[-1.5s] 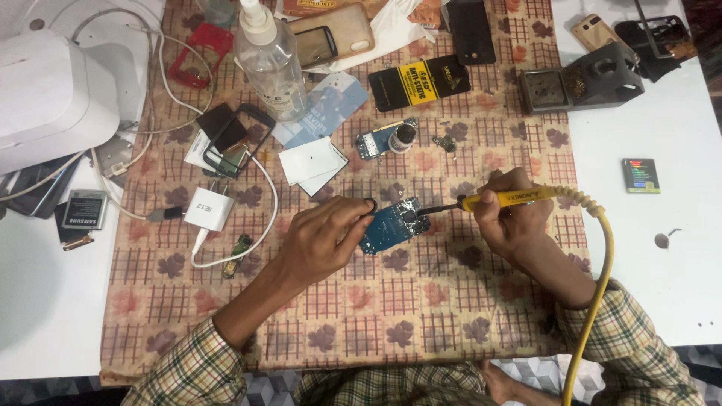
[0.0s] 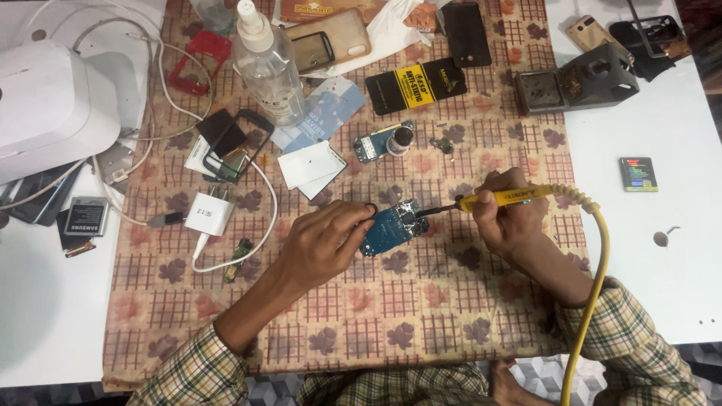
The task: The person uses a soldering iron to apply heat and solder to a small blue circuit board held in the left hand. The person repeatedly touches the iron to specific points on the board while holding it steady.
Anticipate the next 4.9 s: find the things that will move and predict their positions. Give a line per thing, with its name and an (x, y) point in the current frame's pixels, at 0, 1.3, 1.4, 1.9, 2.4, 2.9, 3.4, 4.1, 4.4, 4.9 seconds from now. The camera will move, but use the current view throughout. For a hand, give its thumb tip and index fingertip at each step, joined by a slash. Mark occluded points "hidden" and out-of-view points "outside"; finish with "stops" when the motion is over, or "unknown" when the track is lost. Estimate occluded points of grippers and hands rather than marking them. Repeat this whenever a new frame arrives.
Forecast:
yellow soldering iron: (489, 200) (486, 199) (485, 202) (483, 204) (484, 198) (481, 197) (487, 197) (482, 202) (482, 205) (473, 174)
small black and yellow screwdriver: (370, 212) (400, 279) (454, 311) hidden hidden hidden (340, 192) (345, 199) (346, 204) (349, 207)
left hand: (372, 226)/(365, 209) (413, 282)/(418, 292) (464, 329)/(482, 330) (564, 297)/(590, 261) (533, 280)/(579, 233) (395, 275)/(426, 270) (341, 194)/(340, 176) (349, 203)/(348, 182) (352, 210)/(347, 196) (355, 213)/(351, 193)
right hand: (482, 189)/(490, 191) (476, 192)/(484, 191) (474, 192)/(483, 190) (473, 196)/(480, 196) (474, 191)/(481, 194) (470, 191)/(480, 190) (482, 186)/(487, 187) (473, 191)/(482, 194) (476, 196)/(481, 196) (471, 183)/(469, 165)

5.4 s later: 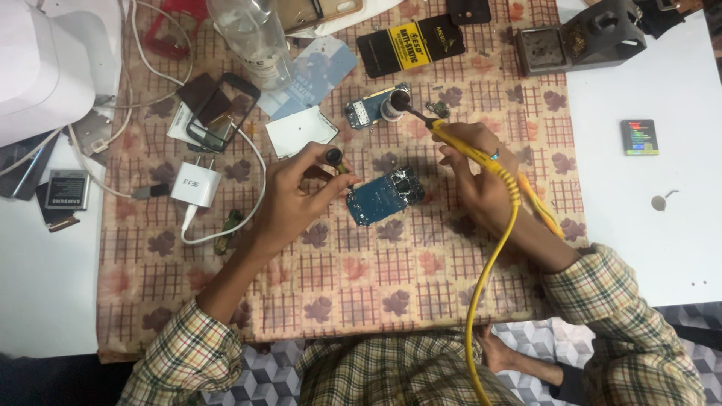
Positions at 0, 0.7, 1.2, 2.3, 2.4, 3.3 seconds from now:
yellow soldering iron: (456, 142) (513, 160) (504, 157) (499, 157) (498, 157) (495, 164)
left hand: (349, 179)/(344, 152) (347, 176)/(325, 138) (349, 178)/(328, 148) (351, 182)/(331, 152) stops
right hand: (446, 146)/(444, 124) (526, 150)/(525, 146) (511, 139)/(504, 144) (507, 138)/(501, 147) (506, 139)/(500, 145) (497, 149)/(494, 154)

